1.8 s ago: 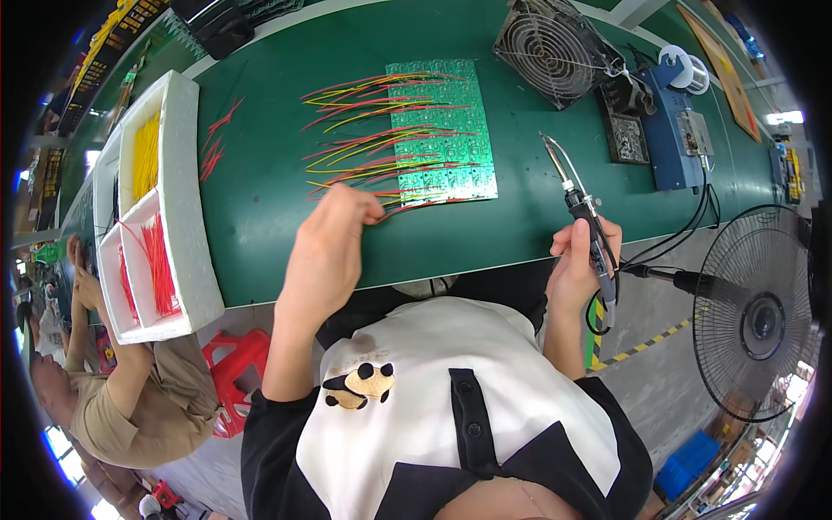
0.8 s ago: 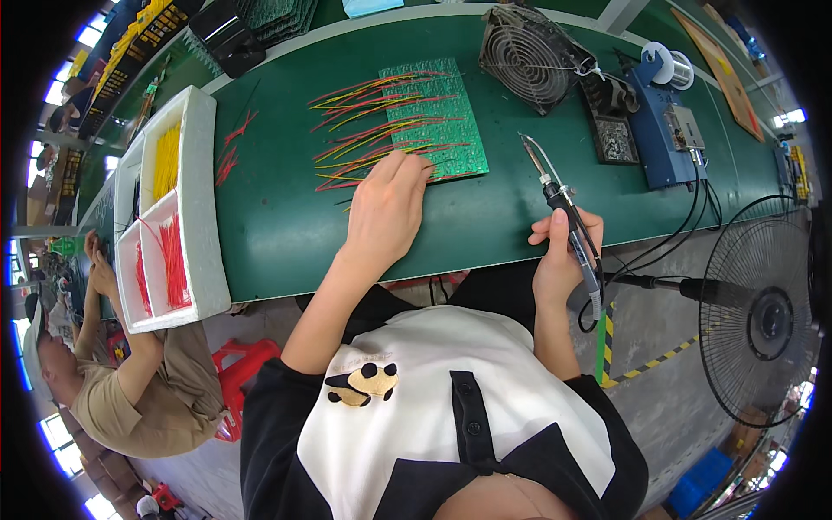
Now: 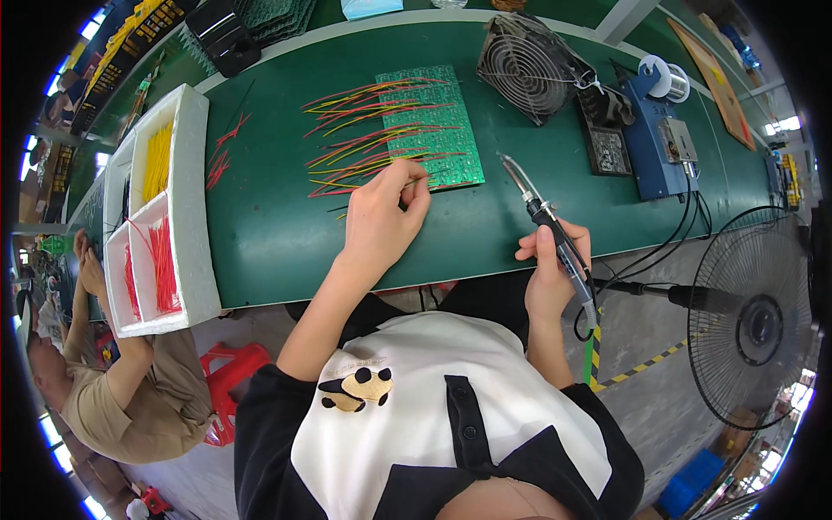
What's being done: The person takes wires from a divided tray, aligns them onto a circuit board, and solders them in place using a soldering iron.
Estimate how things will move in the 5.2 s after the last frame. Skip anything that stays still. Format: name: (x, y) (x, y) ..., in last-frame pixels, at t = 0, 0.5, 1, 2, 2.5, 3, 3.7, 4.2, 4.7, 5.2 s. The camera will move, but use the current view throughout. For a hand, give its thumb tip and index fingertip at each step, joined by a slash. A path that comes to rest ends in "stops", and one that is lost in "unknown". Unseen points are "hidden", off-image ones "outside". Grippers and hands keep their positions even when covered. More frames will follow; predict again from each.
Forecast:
soldering iron: (545, 218) (529, 233) (515, 236) (561, 210) (582, 199) (577, 199) (572, 195) (577, 201) (563, 179) (544, 166)
bunch of yellow wires: hidden hidden hidden hidden hidden (175, 139) (134, 127) (82, 116) (379, 75) (381, 105)
left hand: (420, 182)/(416, 176) (426, 191)/(427, 187) (426, 191)/(425, 186) (422, 196)/(416, 176) (418, 254)/(410, 220) (177, 139)/(172, 145) (132, 129)/(137, 124) (90, 117)/(96, 119) (379, 88)/(376, 90) (392, 127)/(389, 127)
right hand: (543, 229)/(554, 223) (529, 240)/(537, 237) (514, 246)/(525, 238) (563, 223)/(571, 218) (584, 201)/(584, 203) (577, 201)/(581, 203) (574, 199)/(577, 198) (576, 204)/(579, 203) (562, 186)/(566, 188) (541, 170)/(545, 171)

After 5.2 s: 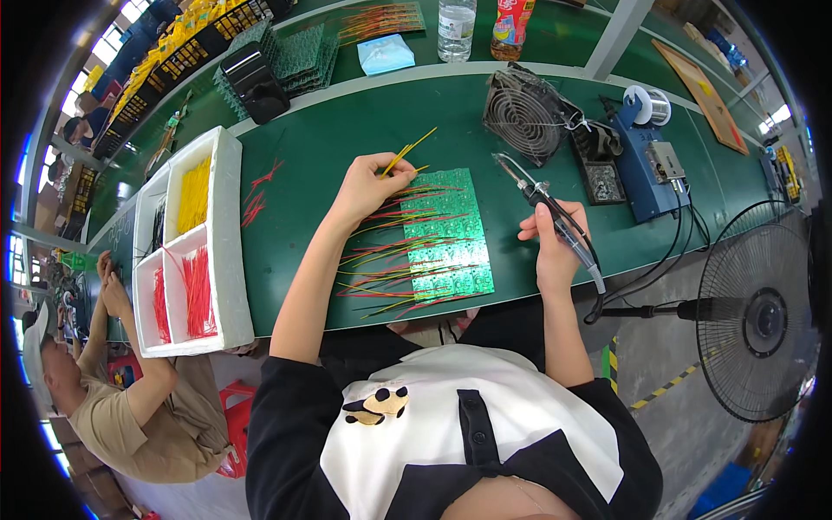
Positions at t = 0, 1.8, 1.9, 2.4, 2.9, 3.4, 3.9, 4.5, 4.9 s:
soldering iron: (543, 201) (515, 251) (515, 251) (511, 253) (504, 257) (537, 243) (539, 222) (511, 221) (508, 225)
bunch of yellow wires: (399, 156) (418, 197) (418, 197) (420, 201) (421, 201) (421, 203) (413, 185) (417, 163) (412, 173)
left hand: (410, 176)/(406, 176) (424, 214)/(426, 207) (424, 214)/(426, 208) (425, 216)/(428, 208) (425, 216)/(428, 207) (425, 216)/(427, 206) (408, 192)/(409, 180) (426, 179)/(422, 177) (420, 189)/(418, 184)
right hand: (541, 206)/(545, 206) (516, 260)/(525, 257) (517, 261)/(526, 257) (514, 261)/(523, 258) (508, 266)/(519, 261) (540, 250)/(546, 249) (542, 229)/(548, 229) (512, 228)/(520, 225) (509, 230)/(515, 230)

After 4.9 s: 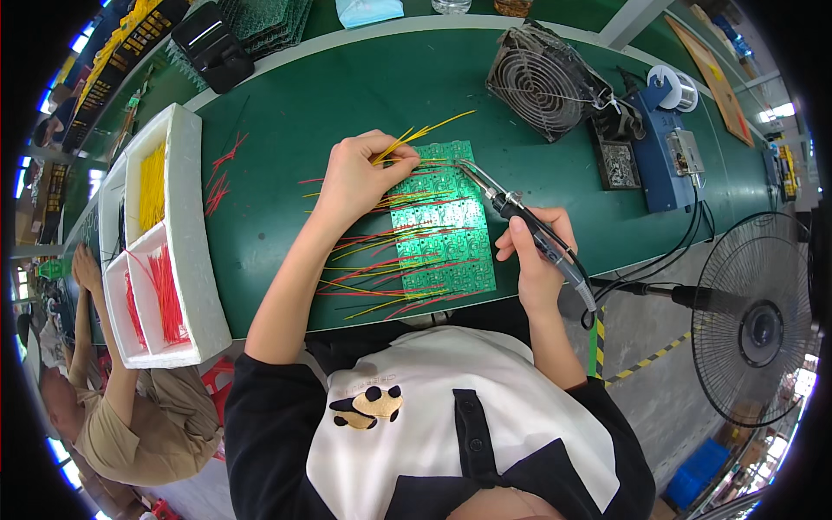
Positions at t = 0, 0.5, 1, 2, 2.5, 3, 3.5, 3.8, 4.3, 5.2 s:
soldering iron: (515, 212) (513, 213) (513, 214) (574, 226) (573, 201) (568, 194) (563, 191) (556, 190) (523, 202) (518, 206)
green circuit board: (439, 217) (439, 217) (439, 217) (439, 217) (438, 213) (433, 163) stops
bunch of yellow wires: (400, 143) (402, 146) (405, 146) (403, 130) (449, 276) (435, 175) (392, 142) (402, 152) (403, 168) (402, 171)
left hand: (410, 163)/(407, 157) (411, 165)/(410, 158) (412, 165)/(409, 158) (395, 141)/(399, 146) (453, 280)/(433, 276) (421, 192)/(411, 188) (380, 149)/(387, 141) (390, 160)/(391, 156) (400, 173)/(397, 169) (404, 178)/(398, 173)
right hand: (516, 219)/(522, 217) (513, 219)/(519, 218) (513, 219)/(519, 221) (581, 238)/(581, 238) (572, 205)/(577, 206) (569, 198)/(571, 201) (567, 196)/(568, 200) (562, 198)/(563, 199) (529, 212)/(535, 211) (521, 217)/(529, 213)

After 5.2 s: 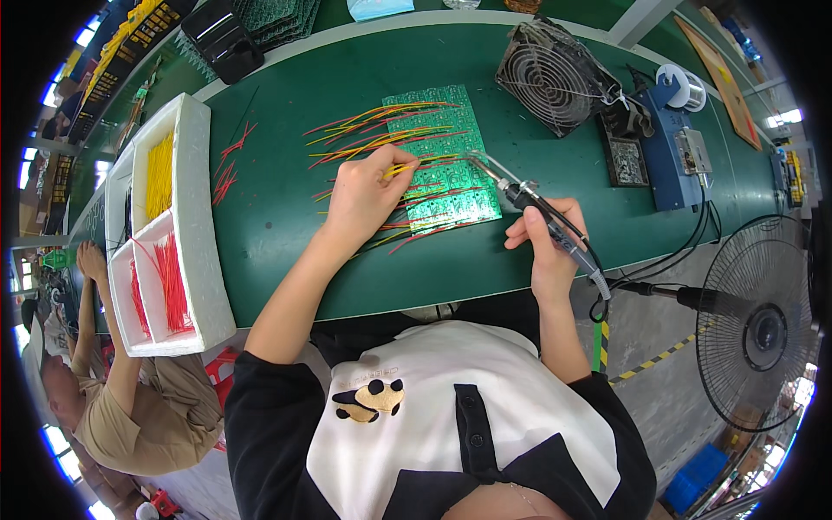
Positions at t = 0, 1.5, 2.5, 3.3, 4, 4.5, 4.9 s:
soldering iron: (526, 199) (570, 186) (549, 217) (528, 233) (507, 252) (563, 225) (579, 200)
bunch of yellow wires: (411, 162) (287, 160) (429, 180) (440, 186) (440, 188) (442, 186) (425, 181)
left hand: (412, 169)/(407, 164) (302, 173)/(306, 170) (435, 189)/(434, 180) (435, 193)/(437, 185) (436, 191)/(437, 184) (436, 192)/(437, 184) (406, 186)/(418, 174)
right hand: (529, 210)/(537, 207) (568, 194)/(573, 193) (552, 226)/(557, 224) (530, 244)/(539, 241) (498, 261)/(520, 254) (558, 235)/(570, 231) (582, 208)/(583, 210)

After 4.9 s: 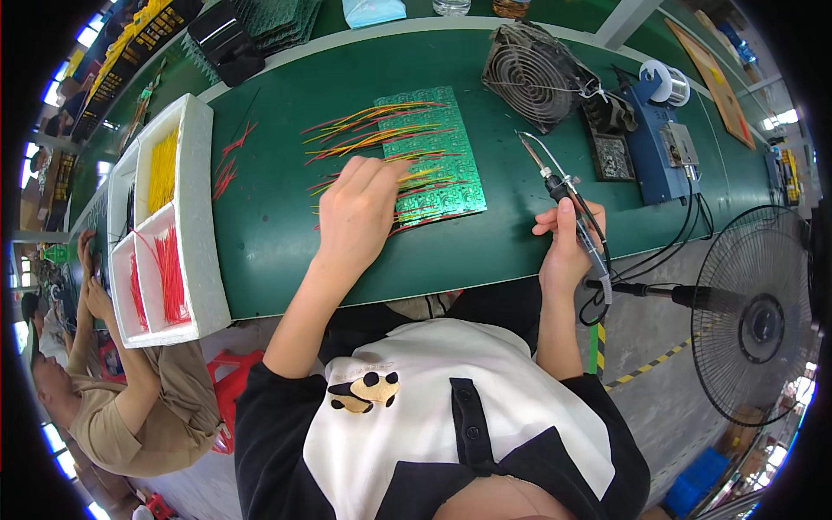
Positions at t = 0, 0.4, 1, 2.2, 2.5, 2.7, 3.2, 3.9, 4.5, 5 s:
soldering iron: (563, 192) (555, 191) (559, 192) (509, 227) (531, 221) (541, 212) (554, 190) (515, 219) (514, 220) (541, 212)
green circuit board: (430, 151) (428, 150) (426, 126) stops
bunch of yellow wires: (413, 175) (437, 220) (432, 180) (435, 181) (435, 180) (434, 181) (427, 176) (431, 178) stops
left hand: (395, 181)/(406, 169) (430, 227)/(420, 218) (418, 181)/(410, 176) (422, 184)/(414, 180) (421, 184)/(414, 181) (420, 183)/(413, 181) (417, 179)/(411, 177) (419, 183)/(415, 179) stops
right hand: (566, 200)/(567, 203) (559, 195)/(562, 198) (557, 199)/(563, 201) (512, 235)/(522, 233) (532, 232)/(540, 230) (548, 222)/(555, 222) (562, 198)/(565, 200) (521, 230)/(531, 226) (518, 229)/(528, 228) (551, 221)/(554, 223)

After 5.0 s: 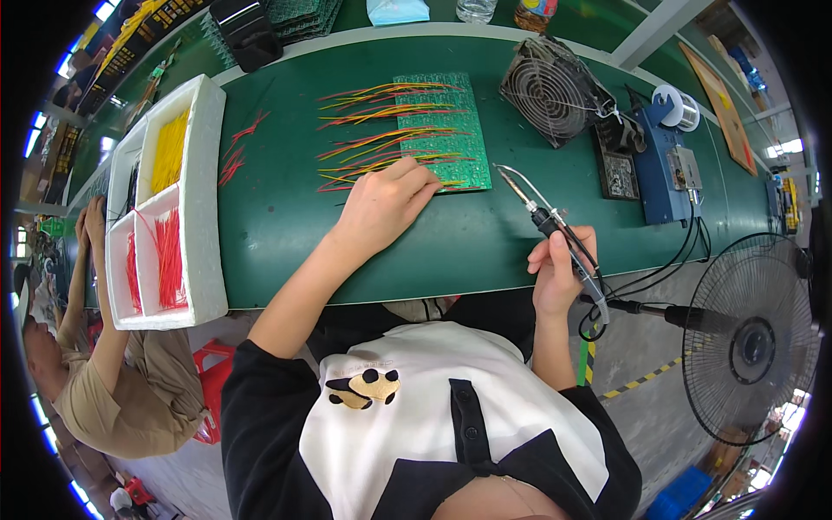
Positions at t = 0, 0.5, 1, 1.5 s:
soldering iron: (547, 224) (567, 222) (556, 214) (556, 219)
left hand: (432, 188)/(429, 185) (371, 188)/(367, 184) (141, 141)/(137, 129) (184, 234)/(181, 239)

